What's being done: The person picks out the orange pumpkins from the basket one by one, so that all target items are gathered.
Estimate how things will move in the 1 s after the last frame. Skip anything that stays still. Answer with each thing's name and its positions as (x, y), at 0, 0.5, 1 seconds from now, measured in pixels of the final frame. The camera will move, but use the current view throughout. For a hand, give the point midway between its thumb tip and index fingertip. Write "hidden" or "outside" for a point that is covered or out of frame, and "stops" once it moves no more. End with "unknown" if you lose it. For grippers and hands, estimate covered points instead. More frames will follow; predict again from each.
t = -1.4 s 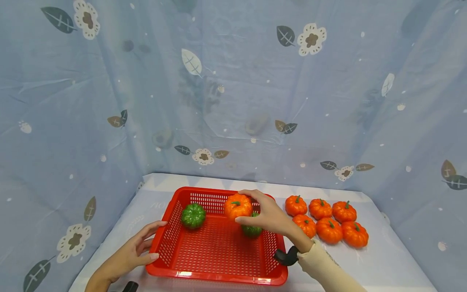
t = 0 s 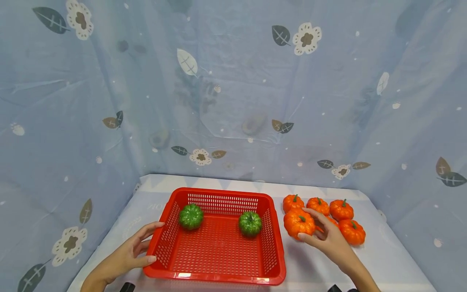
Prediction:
orange toy pumpkin: (299, 223) (309, 241) (311, 251)
right hand: (300, 221) (309, 237) (311, 249)

